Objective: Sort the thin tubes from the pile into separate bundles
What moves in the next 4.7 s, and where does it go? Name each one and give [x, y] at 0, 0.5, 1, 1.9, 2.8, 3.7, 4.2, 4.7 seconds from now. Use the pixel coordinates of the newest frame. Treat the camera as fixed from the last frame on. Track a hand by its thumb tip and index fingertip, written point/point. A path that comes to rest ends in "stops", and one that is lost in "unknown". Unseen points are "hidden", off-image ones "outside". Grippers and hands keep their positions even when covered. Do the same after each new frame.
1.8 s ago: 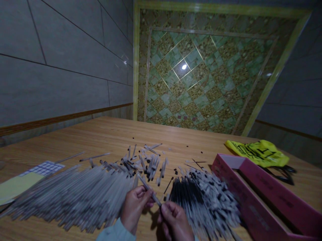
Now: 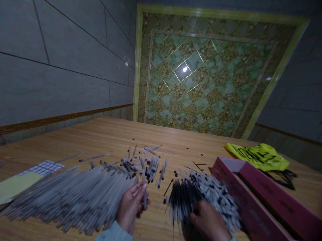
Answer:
translucent pen tube: [144, 189] [128, 177] hidden hidden hidden hidden hidden hidden
translucent pen tube: [160, 178] [160, 178] [160, 178] [160, 178] [157, 184] [162, 195] [153, 196] [149, 195]
left hand: [147, 184]/[146, 183] [132, 179]/[130, 173] [106, 182]/[105, 177] [143, 187]/[148, 185] [150, 188]/[154, 185] [157, 195]/[156, 183] [158, 194]/[158, 195] [154, 189]/[154, 195]
right hand: [197, 212]/[196, 218] [189, 203]/[193, 216] [187, 202]/[192, 217] [189, 179]/[187, 177] [162, 196]/[161, 196] [177, 193]/[176, 198] [166, 202]/[164, 212] [158, 209]/[158, 218]

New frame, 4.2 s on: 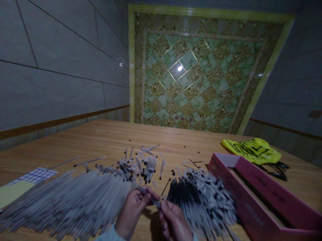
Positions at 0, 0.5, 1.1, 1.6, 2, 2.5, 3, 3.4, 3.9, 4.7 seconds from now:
translucent pen tube: [149, 196] [145, 195] [146, 192] [150, 200] [152, 214] [148, 193] stops
left hand: [154, 194]/[155, 195] [150, 189]/[151, 195] [152, 195]/[152, 200] [152, 195]/[153, 188] [157, 203]/[159, 207] [151, 192]/[153, 191] [149, 190]/[151, 192] stops
right hand: [162, 201]/[161, 211] [155, 209]/[155, 218] [153, 220]/[150, 235] [167, 198]/[165, 202] [170, 194]/[166, 194] [164, 200]/[160, 211] [161, 204]/[158, 215] [159, 205]/[158, 215] [158, 206]/[158, 215] [156, 211]/[159, 211]

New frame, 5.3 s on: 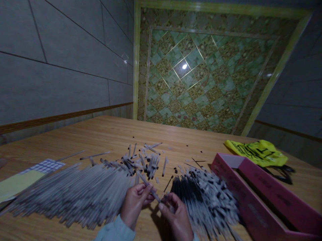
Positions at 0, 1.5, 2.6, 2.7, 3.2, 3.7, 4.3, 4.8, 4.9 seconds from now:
translucent pen tube: [149, 187] [117, 172] hidden hidden hidden hidden hidden hidden hidden
translucent pen tube: [165, 167] [165, 167] [165, 167] [165, 167] [165, 167] [165, 167] [164, 166] [164, 195] [160, 190]
left hand: [154, 186]/[155, 191] [121, 173]/[120, 170] [120, 180]/[120, 175] [125, 180]/[125, 176] [146, 190]/[151, 187] [149, 196]/[154, 194] [148, 192]/[154, 191] [156, 201]/[165, 202] [157, 198]/[163, 200]

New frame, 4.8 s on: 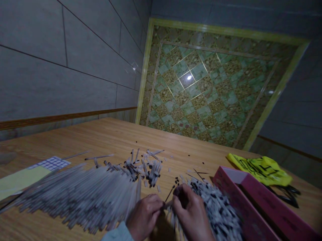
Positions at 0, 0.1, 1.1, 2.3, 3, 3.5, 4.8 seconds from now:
translucent pen tube: [168, 204] [163, 199] [154, 197] [160, 216] [154, 197] stops
left hand: [159, 209]/[168, 212] [160, 206]/[166, 209] [161, 205]/[159, 204] [161, 211]/[161, 209] [159, 197]/[155, 192] [160, 196]/[152, 193] [159, 196]/[151, 193]
right hand: [174, 196]/[174, 196] [174, 195]/[174, 190] [162, 221]/[154, 235] [179, 202]/[176, 205] [170, 207]/[165, 220] [168, 208]/[164, 221] [166, 211]/[163, 221]

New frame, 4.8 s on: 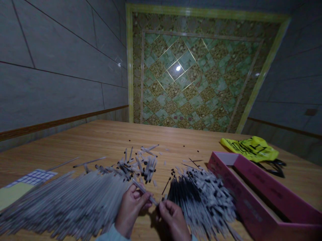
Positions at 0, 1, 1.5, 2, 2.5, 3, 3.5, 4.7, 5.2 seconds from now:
translucent pen tube: [145, 193] [143, 191] [142, 191] [138, 190] [118, 176] hidden hidden hidden hidden
thin black ink refill: hidden hidden [152, 214] [145, 225] [155, 205] [155, 206] [168, 196] hidden hidden
left hand: [152, 192]/[145, 190] [150, 189]/[144, 187] [145, 186]/[143, 184] [141, 184]/[142, 180] [116, 183]/[114, 183] [113, 189]/[112, 185] [133, 189]/[135, 189] [161, 218]/[158, 232] unknown
right hand: [160, 205]/[159, 214] [159, 206]/[159, 211] [154, 218]/[156, 222] outside [158, 235]/[157, 232] [157, 230]/[157, 231] [170, 212]/[170, 218] [164, 203]/[166, 211] [112, 192]/[116, 194]

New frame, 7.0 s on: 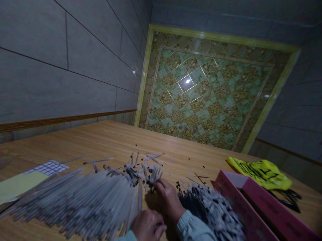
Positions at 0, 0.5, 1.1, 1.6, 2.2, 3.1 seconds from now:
translucent pen tube: [155, 181] [155, 195] [154, 199] [153, 197] [153, 198] [150, 197]
left hand: [162, 227]/[163, 232] [160, 200]/[162, 194] [159, 200]/[158, 202] [160, 201]/[159, 206] [161, 200]/[159, 206] [156, 197]/[155, 202]
right hand: [155, 191]/[152, 190] [165, 213]/[165, 216] [165, 219]/[157, 233] [164, 218]/[160, 230] [164, 219]/[161, 231] [160, 224]/[164, 227]

